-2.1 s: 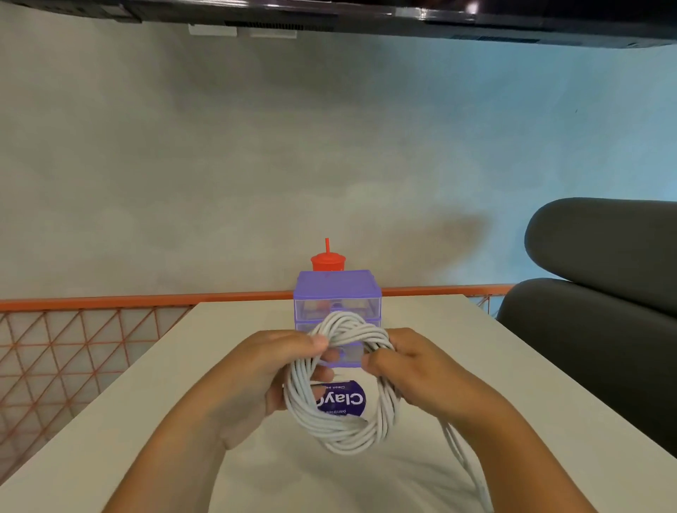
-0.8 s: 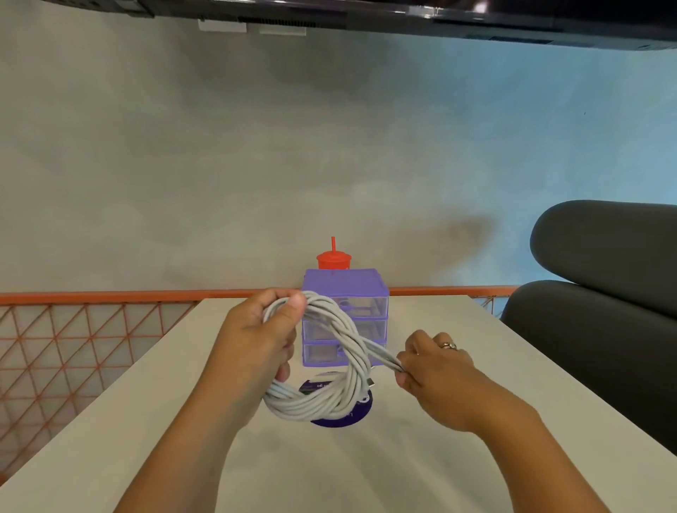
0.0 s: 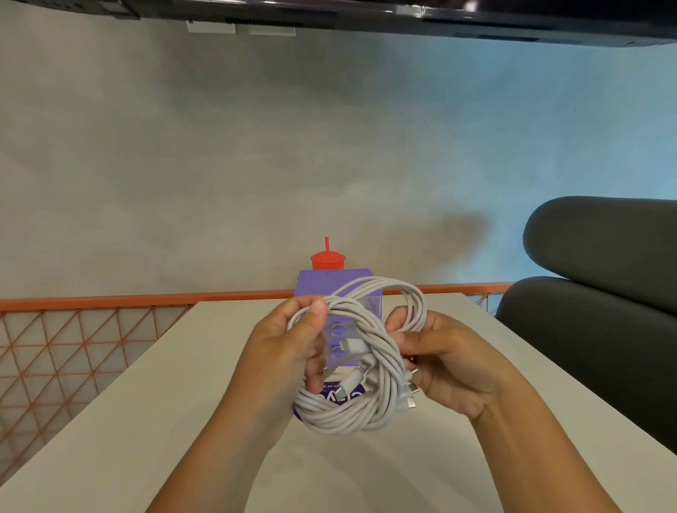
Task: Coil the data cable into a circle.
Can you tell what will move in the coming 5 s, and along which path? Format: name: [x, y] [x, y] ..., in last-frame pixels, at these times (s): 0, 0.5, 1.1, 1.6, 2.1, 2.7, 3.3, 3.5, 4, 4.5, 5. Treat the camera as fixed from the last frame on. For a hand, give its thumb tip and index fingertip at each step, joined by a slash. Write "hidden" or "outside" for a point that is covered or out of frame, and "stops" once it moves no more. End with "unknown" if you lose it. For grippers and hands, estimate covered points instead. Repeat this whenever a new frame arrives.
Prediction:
white coiled data cable: [358, 358] [358, 356] [360, 354] [377, 362] [335, 338] [299, 338] [347, 370] [330, 365] [328, 360] [312, 355] [318, 358]
left hand: [322, 298]/[336, 311] [328, 298]/[341, 305] [333, 298]/[348, 300] [354, 308]/[361, 297] [308, 291]/[310, 283] [271, 292]/[272, 281] [318, 321]/[327, 318] [301, 313]/[312, 313] [298, 307]/[309, 304] [286, 306]/[293, 300] [293, 306]/[305, 309]
right hand: [381, 355]/[388, 338] [412, 336]/[392, 324] [401, 315]/[388, 303] [388, 347]/[368, 353] [394, 303]/[394, 276] [295, 388]/[294, 362] [440, 263]/[439, 271] [387, 321]/[388, 280] [393, 305]/[385, 282] [322, 349]/[319, 352] [448, 350]/[447, 362]

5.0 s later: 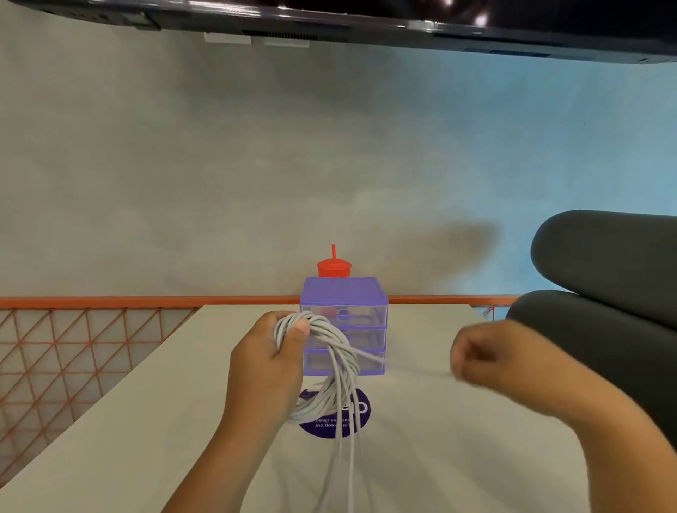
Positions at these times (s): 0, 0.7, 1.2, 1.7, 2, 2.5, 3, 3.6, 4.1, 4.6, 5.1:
white coiled data cable: [325, 367] [339, 355] [323, 347] [352, 392] [336, 386] [344, 416] [342, 405] [358, 324] [366, 369] [349, 377] [326, 354]
left hand: [301, 313]/[313, 317] [341, 311]/[334, 303] [318, 309]/[312, 300] [337, 312]/[343, 361] [322, 307]/[328, 349] [383, 340]/[368, 334] [338, 303]/[361, 334] [307, 296]/[349, 321] [350, 310]/[368, 356] [327, 305]/[325, 352] [310, 286]/[307, 335]
right hand: [455, 363]/[454, 376] [339, 355]/[353, 328] [335, 343]/[329, 336] [408, 308]/[394, 330] [320, 377]/[331, 318] [346, 387]/[345, 380] [361, 347]/[343, 374] [391, 294]/[360, 311] [356, 333]/[361, 262] [361, 359]/[330, 344] [317, 375]/[323, 344]

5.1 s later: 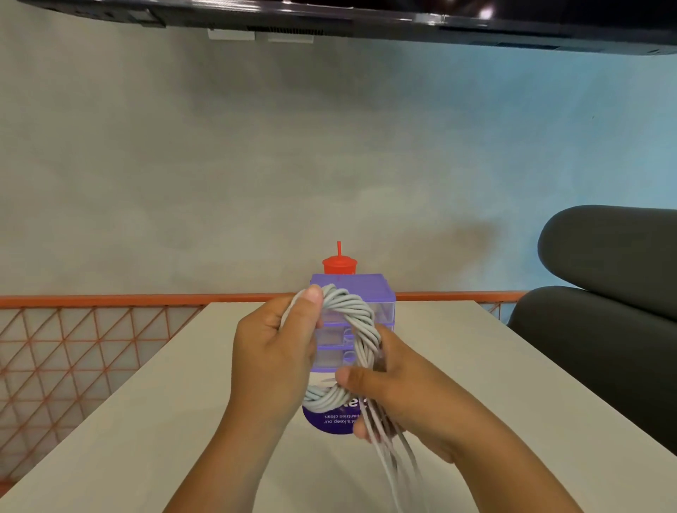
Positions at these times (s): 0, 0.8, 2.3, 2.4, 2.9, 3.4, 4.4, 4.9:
white coiled data cable: [338, 350] [326, 338] [311, 330] [315, 328] [345, 331] [358, 331] [374, 438] [400, 443]
left hand: [323, 283]/[320, 332] [297, 283]/[307, 326] [261, 272]/[282, 314] [255, 275]/[280, 311] [278, 278]/[314, 316] [306, 310]/[331, 329] [418, 400]/[410, 333] [452, 385]/[404, 392]
right hand: [329, 372]/[334, 340] [348, 346]/[374, 379] [355, 339]/[363, 367] [357, 332]/[364, 357] [376, 314]/[358, 335] [390, 295]/[368, 302] [353, 379]/[366, 377] [418, 326]/[410, 359]

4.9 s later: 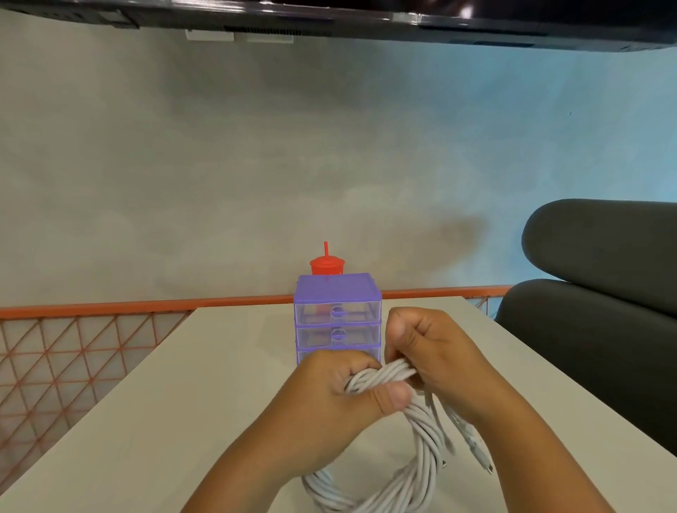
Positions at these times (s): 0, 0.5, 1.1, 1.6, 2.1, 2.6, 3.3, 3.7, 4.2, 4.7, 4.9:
white coiled data cable: [379, 442] [335, 396] [349, 397] [361, 389] [372, 382] [363, 372] [322, 348] [301, 359] [322, 366] [341, 379] [344, 381]
left hand: [428, 382]/[385, 391] [339, 320]/[341, 361] [350, 319]/[356, 361] [359, 325]/[358, 367] [360, 318]/[366, 356] [372, 327]/[363, 338] [324, 312]/[315, 335] [283, 297]/[288, 303] [316, 306]/[325, 311] [344, 320]/[352, 324] [354, 319]/[356, 325]
right hand: [393, 325]/[390, 358] [389, 349]/[391, 374] [379, 376]/[363, 383] [392, 337]/[373, 323] [384, 357]/[357, 342] [353, 365]/[348, 334] [320, 367]/[346, 287] [336, 388]/[321, 365] [364, 313]/[357, 273] [352, 371]/[344, 316] [368, 370]/[349, 298]

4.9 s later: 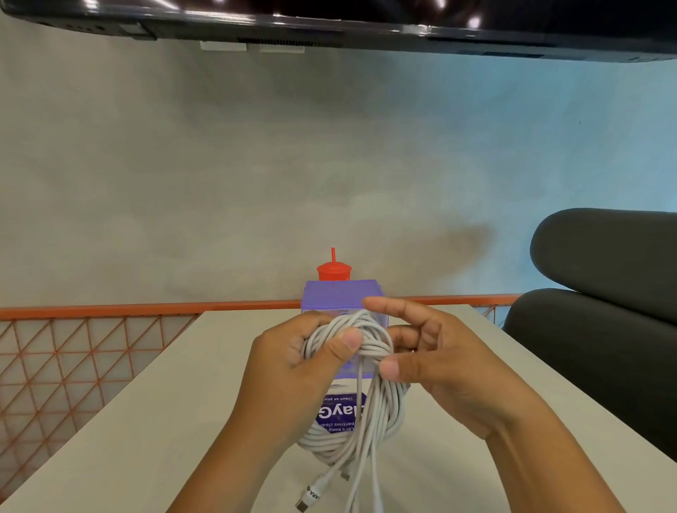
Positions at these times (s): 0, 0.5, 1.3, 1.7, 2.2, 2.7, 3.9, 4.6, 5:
white coiled data cable: [354, 388] [380, 403] [343, 369] [361, 373] [345, 364] [338, 362] [359, 398] [345, 398] [343, 379]
left hand: [365, 326]/[367, 332] [395, 348]/[399, 340] [348, 323]/[347, 326] [362, 339]/[332, 284] [346, 331]/[336, 299] [331, 312]/[328, 290] [335, 348]/[359, 319] [339, 340]/[346, 326] [324, 328]/[323, 286]
right hand: [378, 377]/[359, 305] [377, 402]/[337, 351] [345, 335]/[365, 283] [376, 370]/[360, 304] [337, 376]/[379, 304] [346, 352]/[357, 343] [368, 355]/[359, 311] [344, 370]/[345, 328] [339, 378]/[355, 335]

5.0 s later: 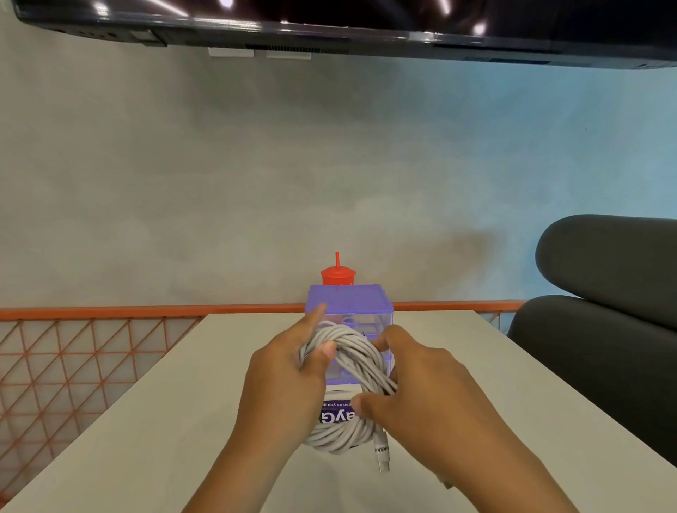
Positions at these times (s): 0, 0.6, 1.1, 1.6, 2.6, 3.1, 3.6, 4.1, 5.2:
white coiled data cable: [348, 386] [339, 394] [328, 372] [341, 376] [381, 402] [386, 412] [383, 421] [376, 432] [374, 405]
left hand: [328, 334]/[328, 291] [322, 337]/[327, 333] [298, 329]/[310, 319] [306, 325]/[321, 327] [359, 353]/[380, 354] [367, 365]/[381, 375] [385, 355]/[378, 390] [357, 340]/[374, 365] [351, 327]/[381, 336]
right hand: [344, 385]/[360, 341] [347, 358]/[357, 333] [313, 414]/[334, 391] [369, 344]/[359, 333] [398, 314]/[340, 336] [382, 329]/[398, 368] [374, 345]/[383, 346] [355, 404]/[343, 389] [374, 339]/[387, 382]

